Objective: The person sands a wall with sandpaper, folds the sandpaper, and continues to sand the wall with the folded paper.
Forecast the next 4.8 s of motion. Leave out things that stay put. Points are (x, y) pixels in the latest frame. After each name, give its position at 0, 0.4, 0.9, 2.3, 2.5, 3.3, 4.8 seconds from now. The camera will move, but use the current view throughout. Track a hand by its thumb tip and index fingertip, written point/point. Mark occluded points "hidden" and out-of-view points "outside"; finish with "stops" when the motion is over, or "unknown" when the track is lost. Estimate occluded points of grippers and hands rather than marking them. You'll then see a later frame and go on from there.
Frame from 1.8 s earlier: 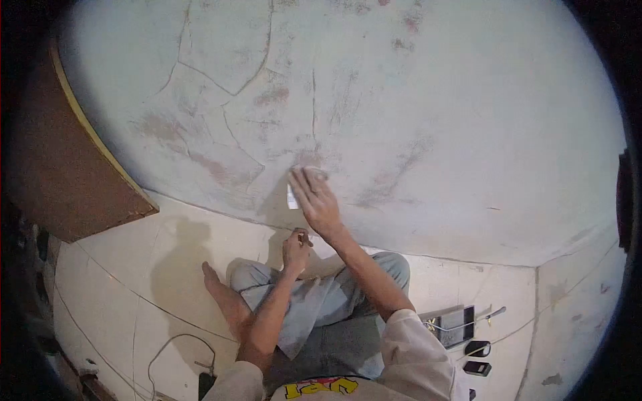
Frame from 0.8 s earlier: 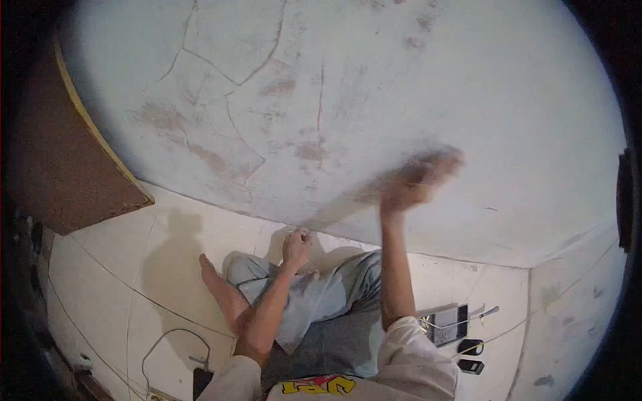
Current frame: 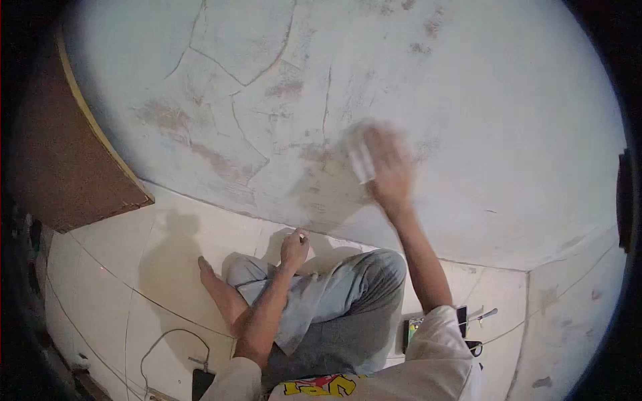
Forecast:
sheet of sandpaper: (371, 153) (325, 203) (347, 201) (472, 166) (334, 207) (441, 166) (338, 197)
right hand: (368, 163)/(367, 137) (326, 207)/(312, 190) (352, 204)/(342, 183) (461, 162)/(482, 152) (338, 209)/(330, 190) (424, 165)/(439, 147) (340, 201)/(337, 178)

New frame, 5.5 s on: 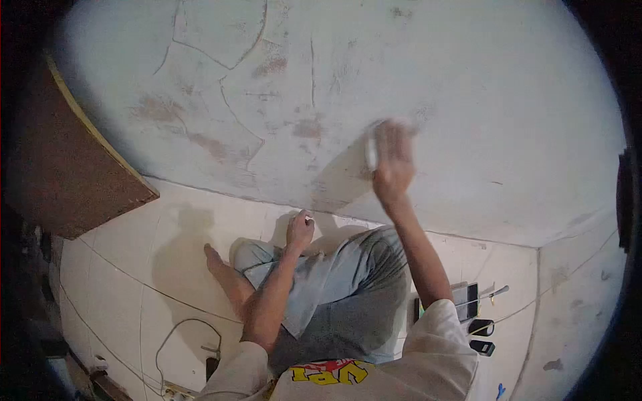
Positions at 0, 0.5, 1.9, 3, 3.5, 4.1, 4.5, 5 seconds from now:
sheet of sandpaper: (383, 146) (360, 160) (454, 84) (449, 107) (388, 141) (449, 124) (337, 174) (367, 156)
right hand: (378, 148)/(380, 123) (362, 162)/(357, 138) (424, 87)/(456, 65) (423, 115)/(447, 90) (380, 146)/(385, 123) (422, 128)/(442, 109) (345, 178)/(335, 157) (364, 166)/(366, 139)

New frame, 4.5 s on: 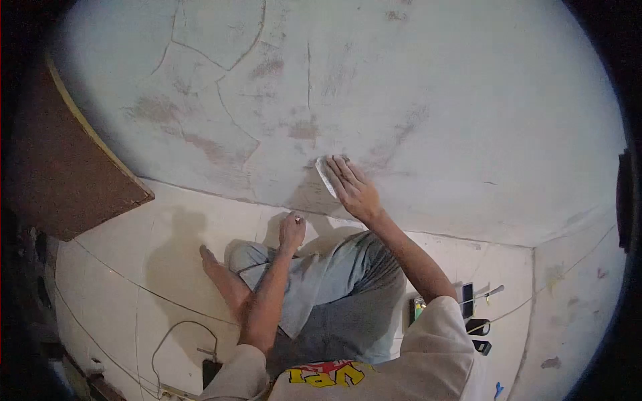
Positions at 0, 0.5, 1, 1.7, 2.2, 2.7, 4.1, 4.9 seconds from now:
sheet of sandpaper: (332, 175) (362, 157) (417, 129) (345, 174) (379, 146) (449, 113) (339, 180) (511, 117)
right hand: (340, 180)/(330, 158) (359, 167)/(361, 141) (401, 136)/(413, 114) (350, 177)/(349, 152) (371, 151)/(381, 125) (424, 120)/(449, 99) (344, 188)/(334, 165) (493, 115)/(512, 100)

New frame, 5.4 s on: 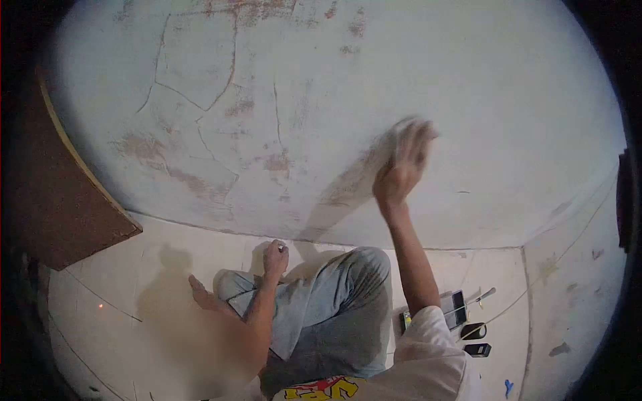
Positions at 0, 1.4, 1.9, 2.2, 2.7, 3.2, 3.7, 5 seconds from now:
sheet of sandpaper: (409, 139) (387, 142) (421, 133) (320, 213) (323, 205) (365, 160) (427, 129) (308, 219)
right hand: (393, 145)/(407, 124) (373, 152)/(382, 128) (394, 144)/(413, 121) (326, 221)/(314, 203) (329, 213)/(320, 191) (354, 167)/(366, 143) (393, 139)/(418, 122) (314, 229)/(309, 206)

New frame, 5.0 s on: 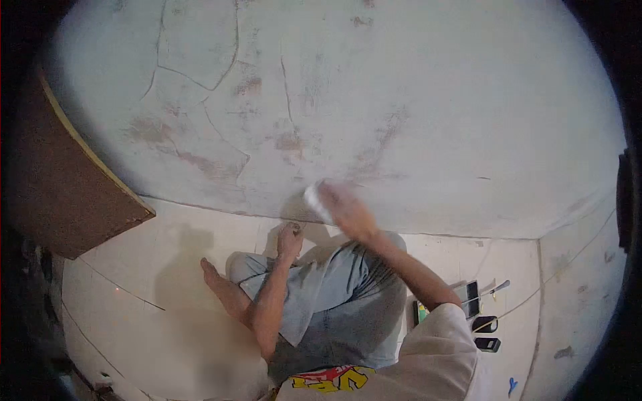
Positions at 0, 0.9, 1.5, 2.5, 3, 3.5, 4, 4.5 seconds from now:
sheet of sandpaper: (322, 200) (312, 219) (308, 222) (310, 217) (310, 217) (300, 226) (304, 226) (315, 216)
left hand: (300, 228)/(297, 226) (306, 214)/(306, 207) (303, 217)/(301, 208) (310, 223)/(304, 204) (318, 224)/(300, 204) (250, 275)/(232, 261) (223, 280)/(202, 265) (307, 232)/(301, 209)
right hand: (328, 211)/(323, 187) (322, 199)/(314, 208) (316, 207)/(317, 211) (316, 208)/(311, 210) (312, 217)/(307, 219) (306, 214)/(306, 221) (310, 214)/(308, 219) (317, 207)/(316, 212)

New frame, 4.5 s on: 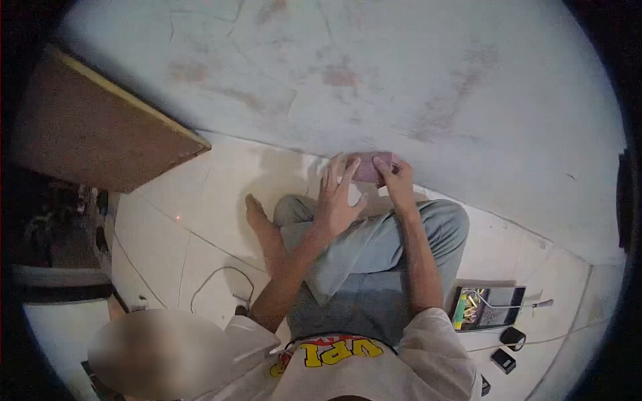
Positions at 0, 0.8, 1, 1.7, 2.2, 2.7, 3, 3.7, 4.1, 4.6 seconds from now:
sheet of sandpaper: (371, 167) (373, 180) (367, 179) (417, 119) (403, 128) (432, 82) (426, 102) (451, 58) (405, 131) (403, 131)
left hand: (359, 185)/(354, 158) (367, 190)/(351, 162) (366, 198)/(363, 172) (410, 133)/(429, 101) (400, 138)/(418, 108) (455, 100)/(448, 56) (429, 117)/(442, 84) (465, 79)/(467, 35) (407, 136)/(423, 110) (410, 144)/(418, 117)
right hand: (377, 157)/(375, 162) (383, 176)/(390, 180) (370, 179)/(374, 182) (364, 179)/(365, 174) (359, 189)/(365, 184) (361, 186)/(367, 182) (361, 187)/(369, 184) (361, 190)/(368, 186) (360, 192)/(368, 189) (361, 198)/(366, 191)

